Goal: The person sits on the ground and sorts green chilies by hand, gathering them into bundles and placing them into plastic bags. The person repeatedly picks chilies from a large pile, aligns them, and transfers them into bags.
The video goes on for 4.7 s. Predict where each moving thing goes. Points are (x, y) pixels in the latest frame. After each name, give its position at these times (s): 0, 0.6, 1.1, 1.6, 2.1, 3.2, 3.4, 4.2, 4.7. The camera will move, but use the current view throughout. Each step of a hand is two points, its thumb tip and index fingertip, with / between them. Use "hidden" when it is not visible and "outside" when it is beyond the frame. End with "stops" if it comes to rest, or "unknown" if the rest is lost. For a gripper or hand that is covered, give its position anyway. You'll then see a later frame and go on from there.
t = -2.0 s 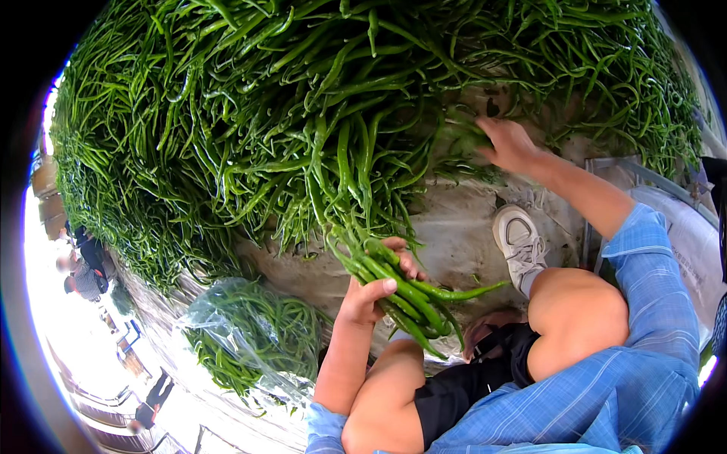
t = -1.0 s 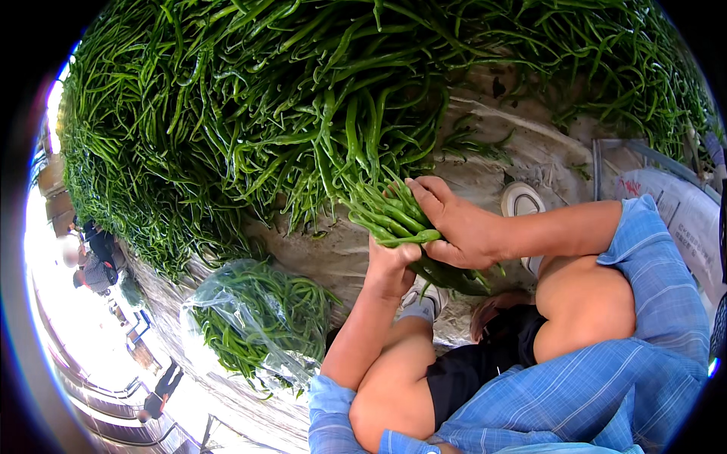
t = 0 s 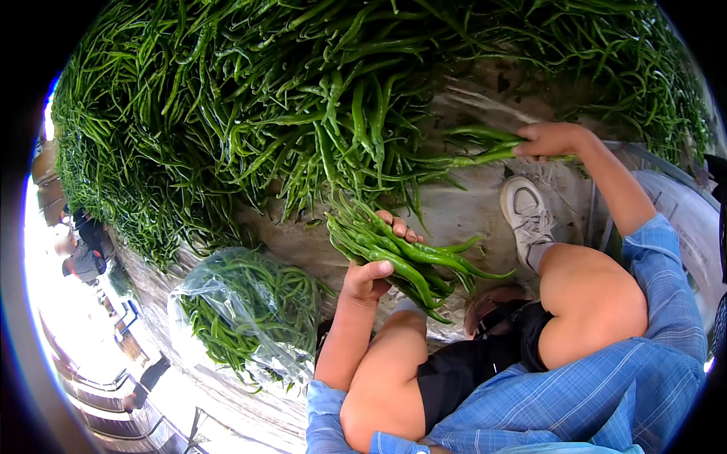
large bundle of green chilies: (395, 252) (361, 398) outside outside outside outside outside outside outside
handful of long and curved green chilies: (486, 148) (528, 289) outside outside outside (336, 447) (332, 453) outside outside
long green chili: hidden (372, 77) (221, 340) (163, 405) (201, 336) (202, 351) (210, 335) stops
left hand: (388, 268)/(389, 216) (320, 419)/(240, 328) outside outside outside/(360, 440) outside/(335, 447) outside/(329, 453) outside outside
right hand: (515, 157)/(521, 152) (593, 300)/(603, 295) unknown

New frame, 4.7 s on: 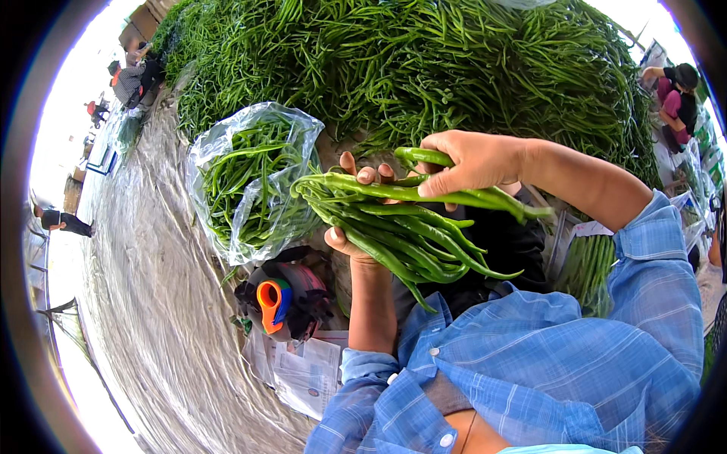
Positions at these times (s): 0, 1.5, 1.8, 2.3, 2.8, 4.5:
large bundle of green chilies: (398, 227) (408, 221) (407, 218) (411, 225) (416, 218) (396, 183)
handful of long and curved green chilies: (437, 161) (440, 125) (449, 109) (403, 164) (424, 149) (406, 117)
left hand: (333, 232)/(349, 157) (342, 199)/(358, 173) (341, 197)/(355, 170) (344, 204)/(365, 186) (357, 194)/(375, 178) (323, 170)/(345, 131)
right hand: (424, 193)/(431, 179) (428, 114)/(422, 132) (432, 101)/(424, 106) (412, 172)/(421, 157) (414, 145)/(415, 158) (430, 128)/(405, 126)

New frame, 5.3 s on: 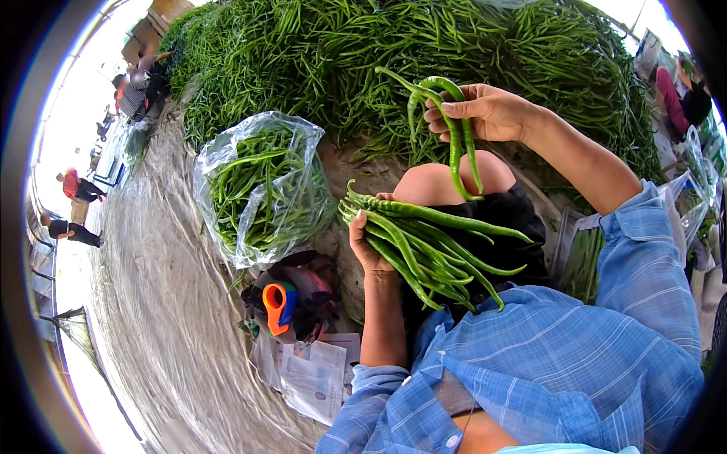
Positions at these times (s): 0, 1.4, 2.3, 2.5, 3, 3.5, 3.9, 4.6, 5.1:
large bundle of green chilies: (418, 244) (406, 238) (417, 239) (415, 234) (412, 216) (416, 221) (429, 234) (468, 93) (640, 140)
handful of long and curved green chilies: (449, 113) (236, 113) (416, 176) (410, 175) hidden hidden hidden hidden hidden
left hand: (360, 214)/(380, 196) (355, 225)/(375, 201) (362, 212)/(381, 189) (358, 215)/(373, 189) (362, 196)/(376, 173) (359, 191)/(380, 178) (371, 191)/(395, 184) (474, 38)/(480, 50) (656, 162)/(638, 119)
right hand: (446, 105)/(430, 106) (240, 107)/(235, 127) (432, 192)/(416, 164) (429, 195)/(413, 161) (430, 190)/(409, 163) (396, 179)/(394, 168) (380, 210)/(394, 191) (435, 133)/(491, 44) (615, 156)/(651, 122)

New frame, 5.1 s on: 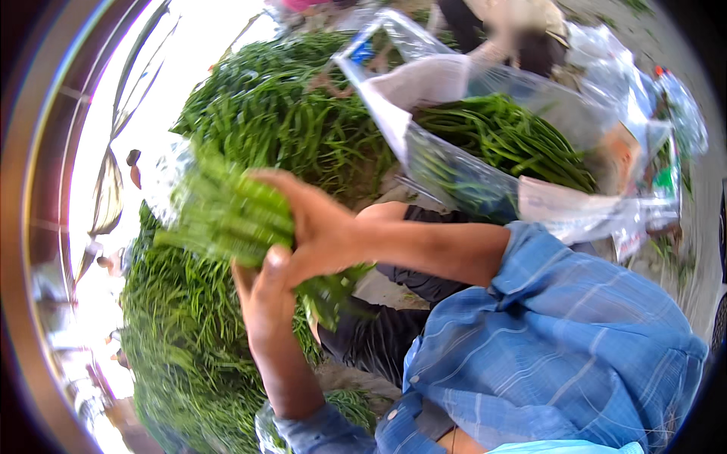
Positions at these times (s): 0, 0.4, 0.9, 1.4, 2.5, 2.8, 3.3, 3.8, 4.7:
large bundle of green chilies: (261, 233) (257, 198) (254, 143) (325, 163) (514, 112) (531, 47) (525, 81) (518, 104) (503, 73)
large clear plastic bag lined with paper: (511, 148) (511, 148) (511, 148) (511, 148) (511, 148) (490, 139) (503, 154) (498, 156) (490, 138)
left hand: (267, 251)/(248, 206) (289, 186)/(247, 143) (238, 110)/(219, 83) (393, 158)/(396, 131) (497, 109)/(550, 104) (549, 190)/(536, 150) (537, 225)/(537, 226) (537, 224)/(537, 225) (521, 73)/(517, 64)
right hand: (277, 286)/(250, 181) (288, 245)/(248, 157) (282, 199)/(224, 66) (310, 61)/(305, 133) (517, 54)/(460, 63) (544, 33)/(489, 44) (544, 109)/(525, 81) (546, 119)/(525, 75) (527, 113)/(504, 67)

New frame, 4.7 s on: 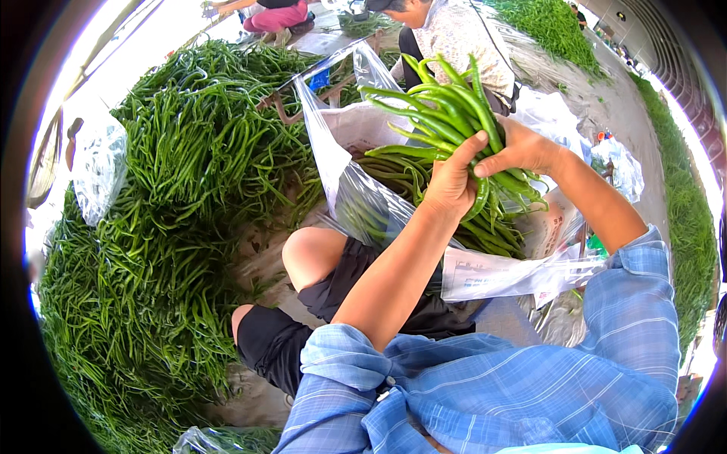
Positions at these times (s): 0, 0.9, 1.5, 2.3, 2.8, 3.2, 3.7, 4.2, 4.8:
large bundle of green chilies: (463, 131) (482, 110) (439, 216) (413, 263) (406, 265) (416, 264) (417, 273) (401, 293) (409, 288)
large clear plastic bag lined with paper: (437, 193) (437, 193) (423, 215) (413, 224) (414, 222) (423, 218) (428, 214) stops
left hand: (483, 135)/(479, 123) (508, 155)/(483, 125) (450, 273)/(458, 261) (484, 287)/(479, 287) (485, 290)/(477, 292) (484, 292)/(479, 294) (326, 274)/(327, 268) (307, 344)/(300, 336) (313, 335)/(306, 327)
right hand: (480, 175)/(465, 124) (515, 147)/(490, 114) (481, 243)/(469, 201) (468, 289)/(452, 269) (477, 283)/(463, 266) (460, 289)/(448, 273) (460, 290)/(451, 273) (455, 280)/(449, 263) (451, 254)/(448, 244)

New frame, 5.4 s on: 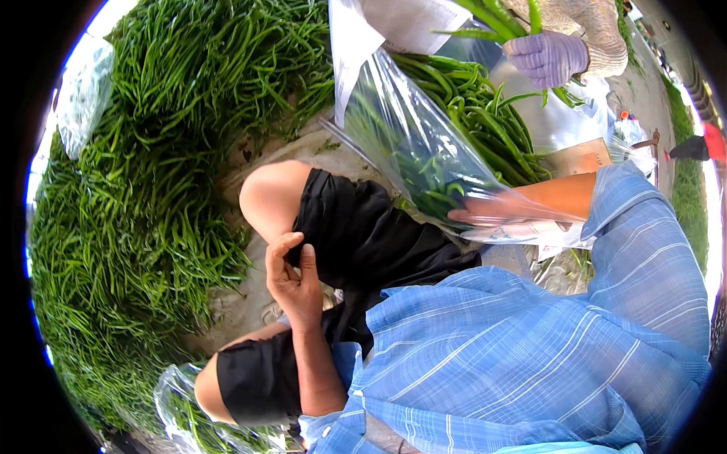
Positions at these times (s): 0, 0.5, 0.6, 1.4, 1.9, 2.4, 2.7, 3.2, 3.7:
left hand: (309, 248)/(301, 239) (314, 232)/(312, 230) (317, 228)/(315, 228) (317, 236)/(315, 235) (327, 253)/(323, 252) (191, 362)/(183, 363) (225, 324)/(227, 321) (199, 307)/(204, 305) (204, 239)/(199, 226)
right hand: (456, 215)/(446, 196) (501, 171)/(512, 131) (493, 181)/(503, 134) (497, 165)/(501, 120) (502, 188)/(490, 143) (478, 47)/(475, 22) (189, 224)/(187, 216) (211, 209)/(214, 197) (184, 190)/(163, 180)

